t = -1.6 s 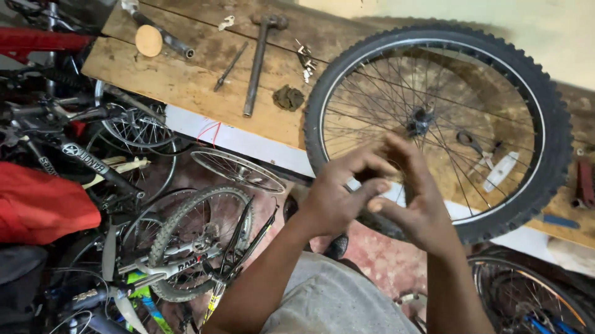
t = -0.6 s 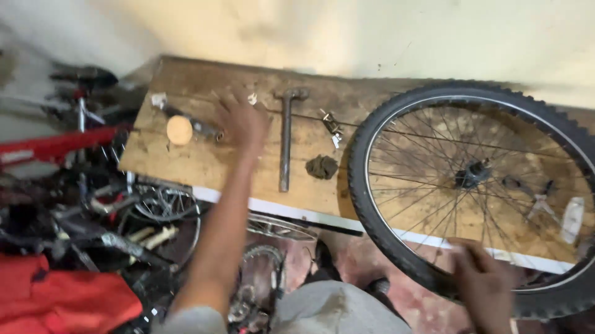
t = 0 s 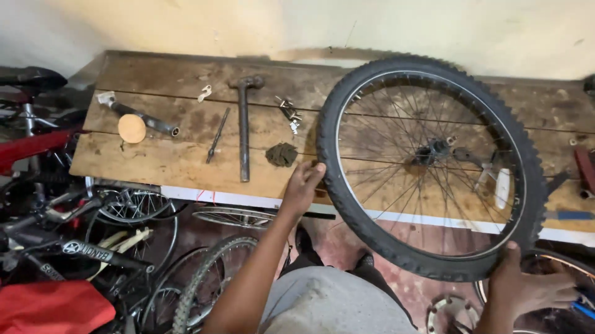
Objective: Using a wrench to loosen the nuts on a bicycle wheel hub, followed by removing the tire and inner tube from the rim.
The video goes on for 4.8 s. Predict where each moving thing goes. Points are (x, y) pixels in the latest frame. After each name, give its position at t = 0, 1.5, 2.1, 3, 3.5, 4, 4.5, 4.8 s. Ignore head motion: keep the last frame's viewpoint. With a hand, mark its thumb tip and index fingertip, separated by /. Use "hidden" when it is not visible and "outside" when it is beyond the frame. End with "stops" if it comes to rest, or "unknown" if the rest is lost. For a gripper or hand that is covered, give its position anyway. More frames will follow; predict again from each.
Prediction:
spoked bicycle wheel with yellow rim tape: (428, 160) (463, 89) (471, 79) (545, 133) (547, 149) (445, 136) (404, 143) (423, 142)
black knobby bicycle tire: (431, 167) (512, 41) (521, 35) outside outside (521, 148) (455, 165) (490, 167)
left hand: (322, 166)/(321, 163) (429, 66)/outside (425, 21)/outside (492, 241)/(495, 222) (562, 312)/(544, 259) (489, 252)/(461, 252) (415, 218)/(416, 236) (446, 233)/(444, 253)
right hand: (513, 245)/(552, 270) (576, 8)/outside outside outside unknown

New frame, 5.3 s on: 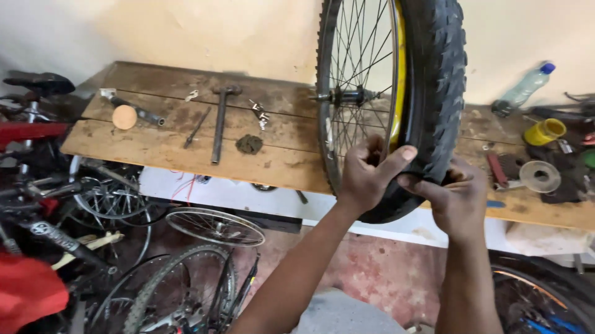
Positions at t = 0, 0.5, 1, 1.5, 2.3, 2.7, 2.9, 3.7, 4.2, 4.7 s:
spoked bicycle wheel with yellow rim tape: (361, 95) (370, 103) (354, 99) (367, 95) (346, 90) (333, 92) (325, 91) (304, 118) (303, 136) (305, 141)
black knobby bicycle tire: (409, 97) (412, 100) (401, 95) (414, 96) (395, 80) (386, 77) (370, 74) (372, 80) (352, 98) (381, 114)
left hand: (407, 147)/(391, 162) (427, 168)/(424, 173) (410, 159)/(400, 164) (418, 154)/(398, 155) (411, 119)/(391, 141) (387, 137)/(375, 158) (372, 134)/(361, 159) (367, 182)/(357, 161) (346, 195)/(338, 217) (351, 222)/(342, 239)
right hand: (402, 178)/(410, 169) (412, 181)/(422, 166) (409, 168)/(422, 161) (470, 154)/(432, 150) (467, 108)/(422, 105) (442, 83)/(432, 97) (432, 68)/(422, 87) (486, 120)/(479, 138) (385, 166)/(395, 160) (423, 177)/(437, 179)

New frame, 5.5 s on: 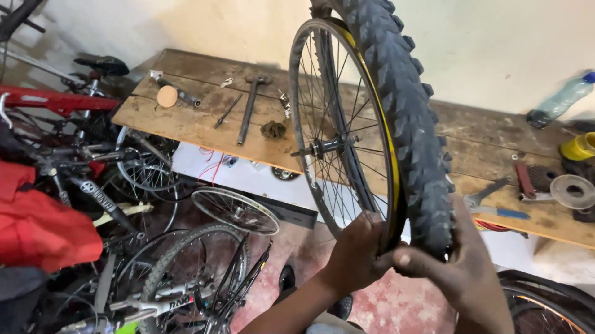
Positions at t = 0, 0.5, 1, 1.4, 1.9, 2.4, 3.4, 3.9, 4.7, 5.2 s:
spoked bicycle wheel with yellow rim tape: (342, 145) (321, 154) (315, 162) (304, 194) (337, 259) (332, 264) (355, 285) (362, 285) (381, 293) (450, 304)
black knobby bicycle tire: (390, 125) (374, 132) (370, 144) (354, 163) (353, 184) (396, 209) (422, 321) outside (414, 295) (414, 295)
left hand: (392, 248)/(384, 240) (379, 282)/(366, 249) (271, 155)/(294, 139) (298, 159)/(312, 149) (331, 204)/(326, 206) (329, 240)/(328, 233) (345, 257)/(357, 263) (366, 277)/(368, 277) (387, 285)/(388, 288) (411, 294)/(419, 328)
right hand: (393, 248)/(420, 197) (376, 239)/(396, 216) (363, 264)/(387, 241) (354, 304)/(375, 282) outside/(404, 328) outside outside outside outside (450, 296)/(436, 294)

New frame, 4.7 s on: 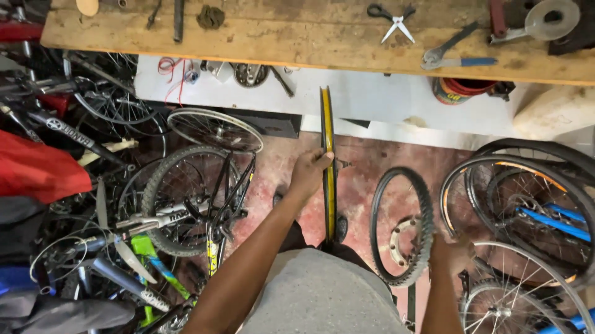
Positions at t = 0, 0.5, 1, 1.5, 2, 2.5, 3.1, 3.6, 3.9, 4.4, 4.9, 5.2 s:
spoked bicycle wheel with yellow rim tape: (329, 162) (328, 114) outside outside outside outside outside outside outside outside outside outside
black-handled scissors: (395, 21) (395, 21) (395, 21) (395, 21) (395, 21) (395, 21) (395, 21) (395, 22) (395, 20) (396, 26) (431, 11) outside
left hand: (333, 153)/(338, 157) (285, 109)/(299, 143) outside outside outside outside (233, 4)/(230, 12) (233, 3)/(210, 4) (341, 11)/(338, 3) (375, 37)/(375, 28) (328, 15)/outside outside
right hand: (436, 237)/(457, 235) (396, 153)/(388, 158) (350, 24)/(362, 14) outside outside (355, 15)/(363, 20) (397, 32)/(403, 26) (400, 42)/(410, 36) (397, 36)/(407, 33) (399, 42)/(402, 46) (419, 31)/(420, 33) (367, 14)/(373, 11)

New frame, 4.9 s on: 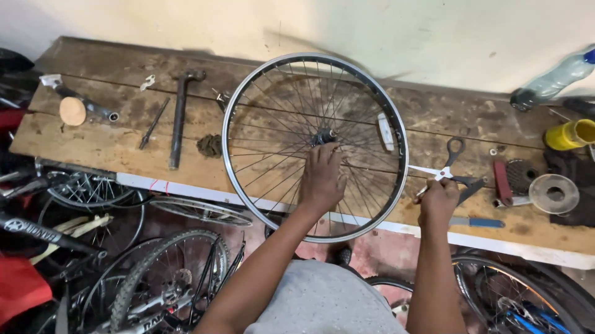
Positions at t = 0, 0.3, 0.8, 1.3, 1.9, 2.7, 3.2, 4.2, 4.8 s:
black-handled scissors: (444, 173) (404, 166) (378, 165) (376, 165) (434, 172) (429, 176) stops
left hand: (344, 178)/(343, 160) (338, 160)/(335, 146) (332, 147)/(334, 132) (332, 150)/(333, 136) (324, 153)/(329, 141) (329, 145)/(331, 138) (332, 142)/(331, 132) (328, 141)/(330, 134) (333, 140)/(332, 132)
right hand: (430, 182)/(431, 181) (383, 175)/(388, 170) (366, 173)/(369, 171) (366, 175)/(367, 173) (419, 179)/(425, 181) (329, 141)/(340, 137) (330, 144)/(332, 129) (328, 141)/(332, 122) (338, 141)/(338, 114)

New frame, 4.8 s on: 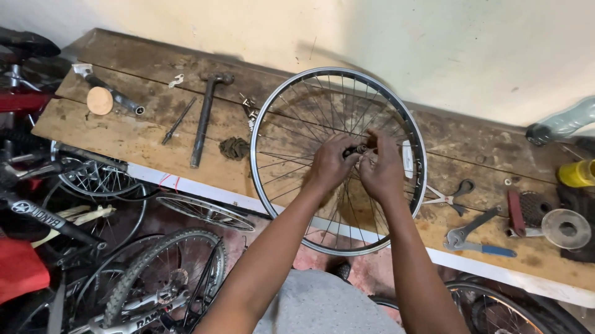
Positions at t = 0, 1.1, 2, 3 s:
right hand: (365, 157)/(368, 130) (362, 148)/(363, 140) (367, 149)/(374, 145) (408, 177)/(406, 175)

